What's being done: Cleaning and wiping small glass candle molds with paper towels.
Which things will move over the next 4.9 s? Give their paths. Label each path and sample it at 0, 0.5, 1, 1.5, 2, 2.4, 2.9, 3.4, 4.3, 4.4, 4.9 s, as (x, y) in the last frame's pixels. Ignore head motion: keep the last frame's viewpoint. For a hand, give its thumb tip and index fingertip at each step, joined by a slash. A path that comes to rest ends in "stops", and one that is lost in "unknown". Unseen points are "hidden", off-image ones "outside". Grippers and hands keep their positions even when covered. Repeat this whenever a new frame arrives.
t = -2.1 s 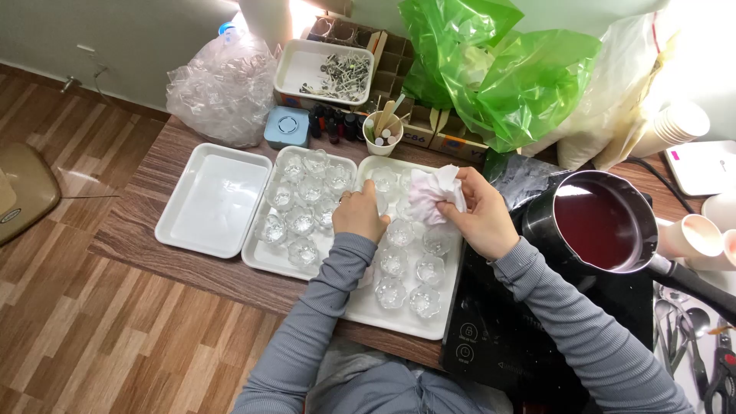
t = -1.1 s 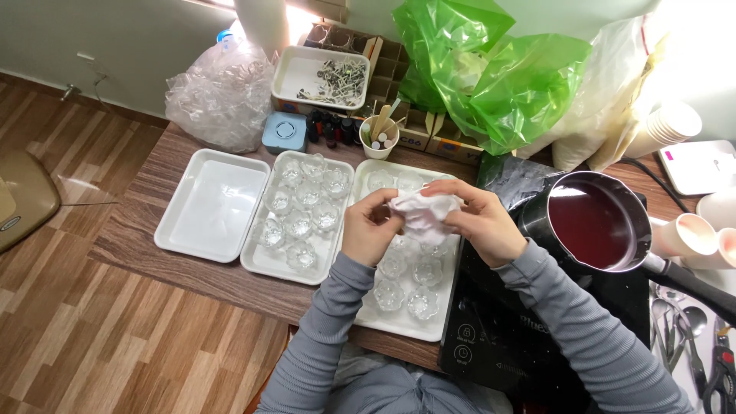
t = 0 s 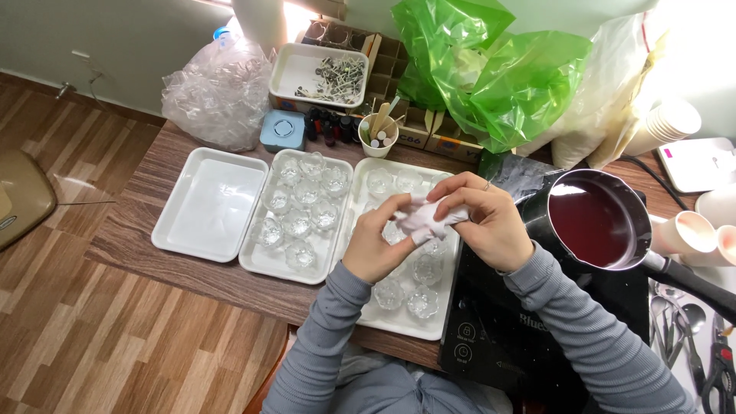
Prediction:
crumpled white paper towel: (428, 220) (422, 204) (438, 224) (449, 208) (464, 193) (466, 193) (462, 195) (442, 215) (449, 236) (446, 247) (436, 259)
small glass candle mold: (405, 221) (396, 216) (411, 224) (387, 220) (383, 214) (379, 219) (372, 227) (362, 238) stops
small glass candle mold: hidden hidden hidden hidden hidden (379, 210) (382, 205) (407, 205) (420, 244) (423, 254) (422, 263)
left hand: (429, 235)/(417, 201) (420, 224)/(398, 199) (432, 241)/(422, 207) (402, 236)/(390, 206) (391, 228)/(372, 193) (374, 224)/(365, 189) (396, 219)/(375, 191) (407, 209)/(416, 186) (443, 258)/(429, 232) (442, 272)/(441, 247) (434, 284)/(434, 266)
right hand: (459, 227)/(441, 217) (431, 230)/(436, 173) (440, 217)/(433, 199) (441, 217)/(440, 199) (456, 199)/(455, 183) (458, 200)/(457, 184) (455, 200)/(455, 186) (428, 224)/(430, 208) (436, 247)/(425, 224) (446, 248)/(422, 231) (440, 257)/(418, 239)

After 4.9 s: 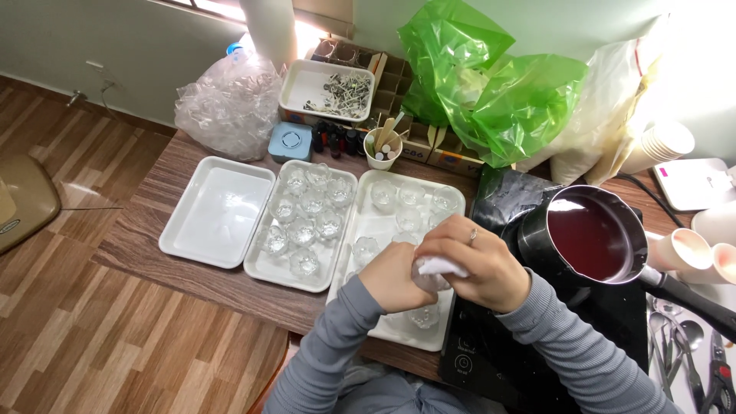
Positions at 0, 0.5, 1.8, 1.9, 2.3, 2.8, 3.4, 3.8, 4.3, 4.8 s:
crumpled white paper towel: (438, 269) (456, 231) (451, 232) (451, 233) (473, 230) (465, 213) (474, 212) (461, 221) (439, 243) (419, 243)
small glass candle mold: (423, 274) (432, 244) (432, 240) (432, 242) (423, 239) (420, 225) (426, 229) (431, 240) (421, 251) (418, 235)
left hand: (434, 294)/(435, 277) (415, 246)/(413, 235) (420, 234)/(424, 218) (430, 237)/(432, 217) (430, 236)/(418, 222) (393, 205)/(420, 201) (400, 201)/(442, 210) (410, 207)/(446, 230) (408, 213)/(431, 226) (403, 208)/(418, 221)
right hand: (441, 268)/(420, 249) (444, 237)/(441, 221) (451, 233)/(447, 218) (447, 235)/(444, 217) (457, 234)/(448, 220) (460, 224)/(459, 196) (456, 204)/(453, 197) (429, 223)/(442, 212) (423, 244)/(431, 231) (425, 246)/(421, 228)

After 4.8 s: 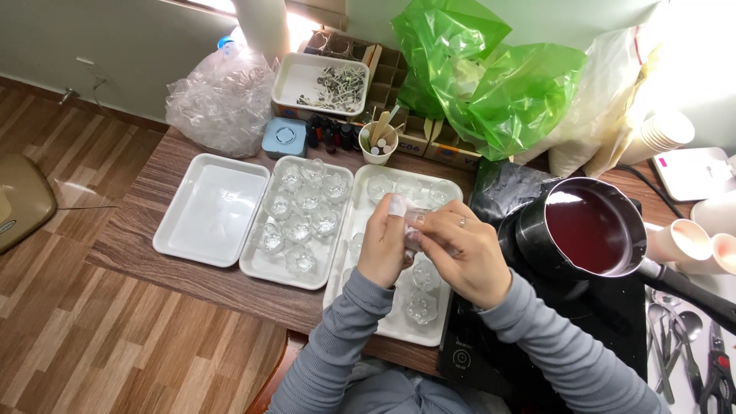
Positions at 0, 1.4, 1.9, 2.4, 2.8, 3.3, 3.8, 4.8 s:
crumpled white paper towel: (413, 236) (412, 226) (421, 241) (411, 234) (434, 220) (420, 234) (433, 220) (409, 230)
small glass candle mold: (412, 228) (395, 229) (397, 228) (401, 229) (391, 216) (403, 224) (387, 226) (386, 236)
left hand: (396, 201)/(412, 214) (384, 204)/(395, 212) (380, 203)/(393, 209) (386, 207)/(396, 213) (367, 197)/(383, 196) (385, 211)/(388, 203) (362, 200)/(383, 204) (381, 211)/(400, 229)
right hand: (419, 239)/(415, 221) (414, 243)/(402, 226) (425, 238)/(407, 227) (415, 246)/(409, 239) (427, 216)/(419, 200) (411, 232)/(404, 230) (425, 219)/(429, 212) (425, 248)/(394, 235)

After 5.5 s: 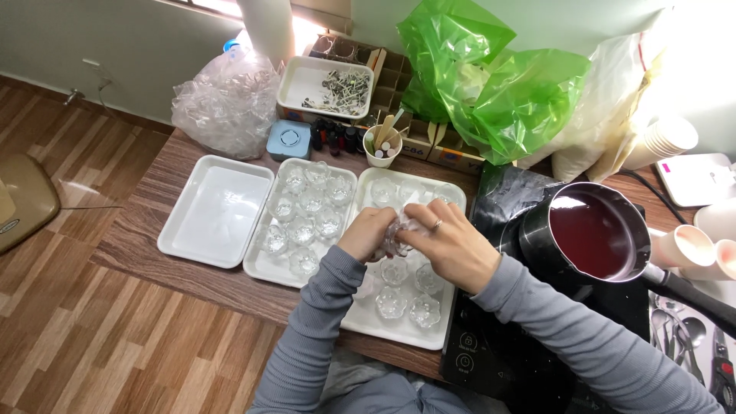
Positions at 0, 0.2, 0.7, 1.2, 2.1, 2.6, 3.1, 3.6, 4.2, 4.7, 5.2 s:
crumpled white paper towel: (405, 225) (409, 218) (412, 213) (400, 209) (544, 176) (658, 208) (648, 226) (644, 223) (566, 231) (517, 228) (667, 236)
small glass candle mold: (396, 238) (391, 237) (392, 239) (391, 239) (514, 199) (625, 181) (636, 185) (614, 182) (521, 201) (493, 205) (620, 187)
left hand: (393, 210)/(400, 234) (387, 209)/(395, 230) (393, 211)/(398, 236) (392, 206)/(398, 233) (525, 157)/(523, 188) (662, 181)/(607, 190) (659, 186)/(614, 175) (641, 169)/(602, 175) (528, 167)/(541, 188) (492, 176)/(496, 198) (632, 151)/(622, 162)
right hand: (427, 246)/(401, 232) (433, 242)/(403, 229) (427, 245)/(408, 233) (420, 239)/(405, 232) (547, 210)/(521, 190) (673, 243)/(633, 214) (642, 228)/(639, 215) (638, 228)/(631, 205) (566, 234)/(552, 192) (530, 242)/(509, 206) (673, 248)/(645, 215)

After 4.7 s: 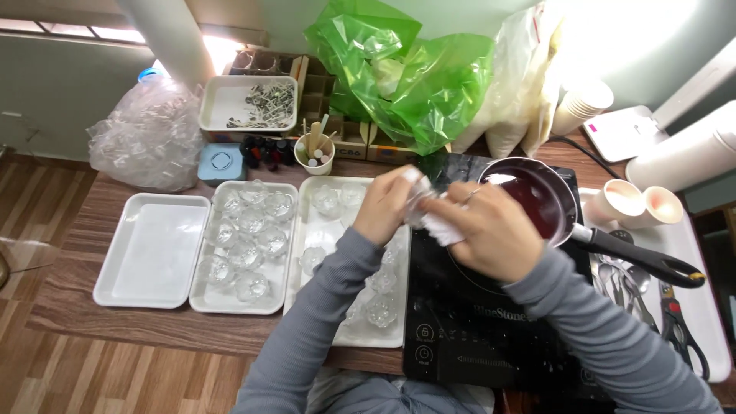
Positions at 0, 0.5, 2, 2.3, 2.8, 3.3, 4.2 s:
crumpled white paper towel: (438, 222) (576, 205) (347, 231) (324, 245) (327, 227) (321, 224) (327, 204)
small glass candle mold: (417, 201) (534, 164) (344, 248) (328, 247) (320, 232) (307, 230) (318, 229)
left hand: (411, 174)/(421, 194) (536, 129)/(532, 140) (339, 259)/(347, 222) (330, 254)/(334, 221) (336, 244)/(329, 207) (327, 245)/(308, 213) (326, 243)/(307, 214)
right hand: (452, 233)/(426, 202) (582, 216)/(554, 189) (362, 243)/(361, 224) (358, 262)/(330, 247) (342, 233)/(330, 227) (338, 215)/(328, 215) (332, 209)/(337, 193)

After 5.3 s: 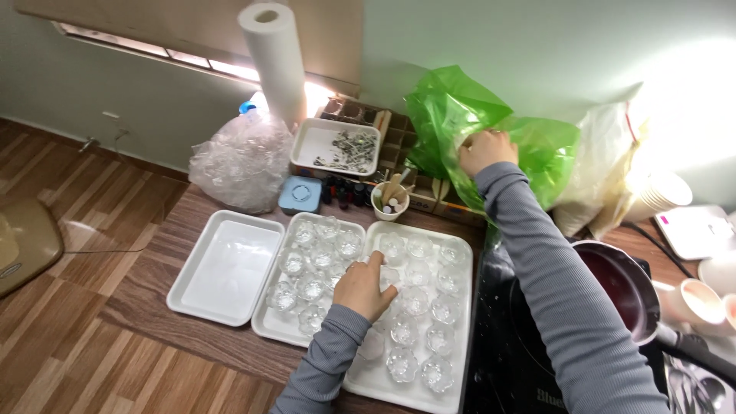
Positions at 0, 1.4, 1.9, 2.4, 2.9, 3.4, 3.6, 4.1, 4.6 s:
paper towel roll: (277, 63) (274, 47) (281, 26) (304, 120) (347, 318) (425, 354) (416, 363) (390, 385) (392, 388)
left hand: (395, 288)/(381, 261) (303, 87)/(255, 64) (284, 95)/(279, 95) (274, 143)/(311, 132) (334, 315)/(337, 264) (421, 379)/(381, 288) (399, 371)/(387, 293) (339, 352)/(379, 298) (363, 348)/(381, 302)
right hand: (464, 148)/(467, 148) (275, 70)/(278, 32) (278, 41)/(299, 7) (308, 165)/(336, 134) (465, 325)/(462, 295) (458, 314)/(441, 287) (469, 304)/(448, 277) (498, 291)/(466, 265) (559, 258)/(521, 240)

